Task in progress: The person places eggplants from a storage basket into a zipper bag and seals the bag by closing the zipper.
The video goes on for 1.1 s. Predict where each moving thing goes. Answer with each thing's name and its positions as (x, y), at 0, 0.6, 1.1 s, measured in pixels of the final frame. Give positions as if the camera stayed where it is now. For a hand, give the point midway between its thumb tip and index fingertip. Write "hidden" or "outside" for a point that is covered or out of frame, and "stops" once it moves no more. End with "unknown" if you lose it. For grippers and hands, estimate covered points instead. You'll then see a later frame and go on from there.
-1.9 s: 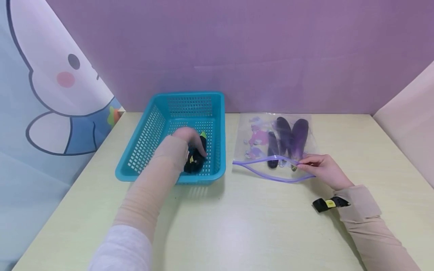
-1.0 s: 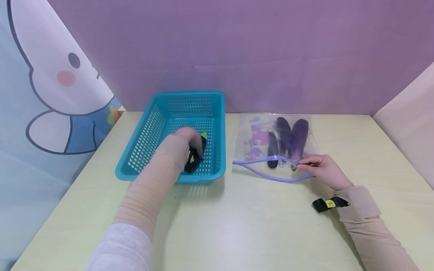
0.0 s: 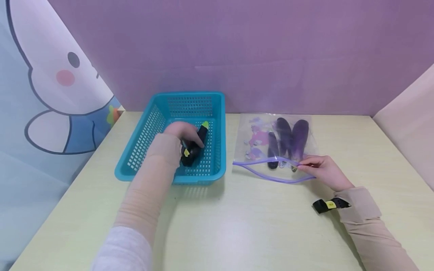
dark eggplant with bright green stem: (198, 143) (199, 133) hidden

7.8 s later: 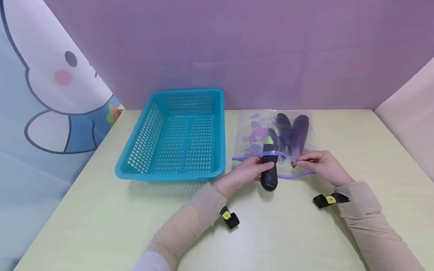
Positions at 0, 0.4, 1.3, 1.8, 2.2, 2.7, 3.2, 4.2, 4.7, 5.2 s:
dark eggplant with bright green stem: (269, 164) (269, 159) (268, 150) (266, 146) (264, 145) (264, 143) (267, 143) (269, 140) stops
left hand: (271, 166) (271, 157) (269, 148) (268, 145) (266, 141) (265, 136) (268, 138) (263, 130) stops

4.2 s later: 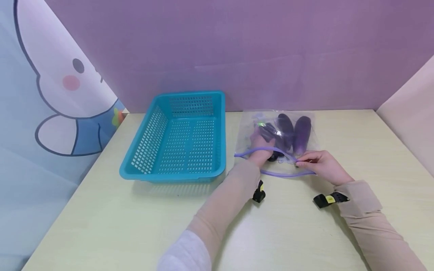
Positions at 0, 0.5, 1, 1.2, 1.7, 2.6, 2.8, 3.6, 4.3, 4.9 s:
left hand: (264, 131) (266, 133) (265, 130) (267, 134) (267, 135) (265, 133) (266, 132) (272, 149) (270, 167) (275, 164)

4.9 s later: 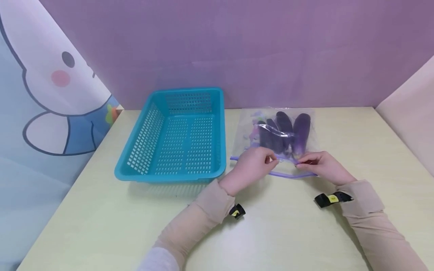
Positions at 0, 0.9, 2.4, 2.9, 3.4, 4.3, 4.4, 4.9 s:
left hand: (276, 163) (265, 172) (268, 170) (283, 156) (310, 153) (319, 165) stops
right hand: (297, 166) (319, 158) (322, 167) (321, 165) stops

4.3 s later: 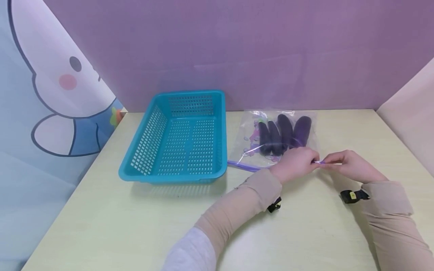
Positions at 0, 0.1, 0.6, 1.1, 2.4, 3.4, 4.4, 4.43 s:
left hand: (319, 167) (319, 167) (318, 168) (315, 170) (307, 171) (303, 170) (298, 171) (297, 171)

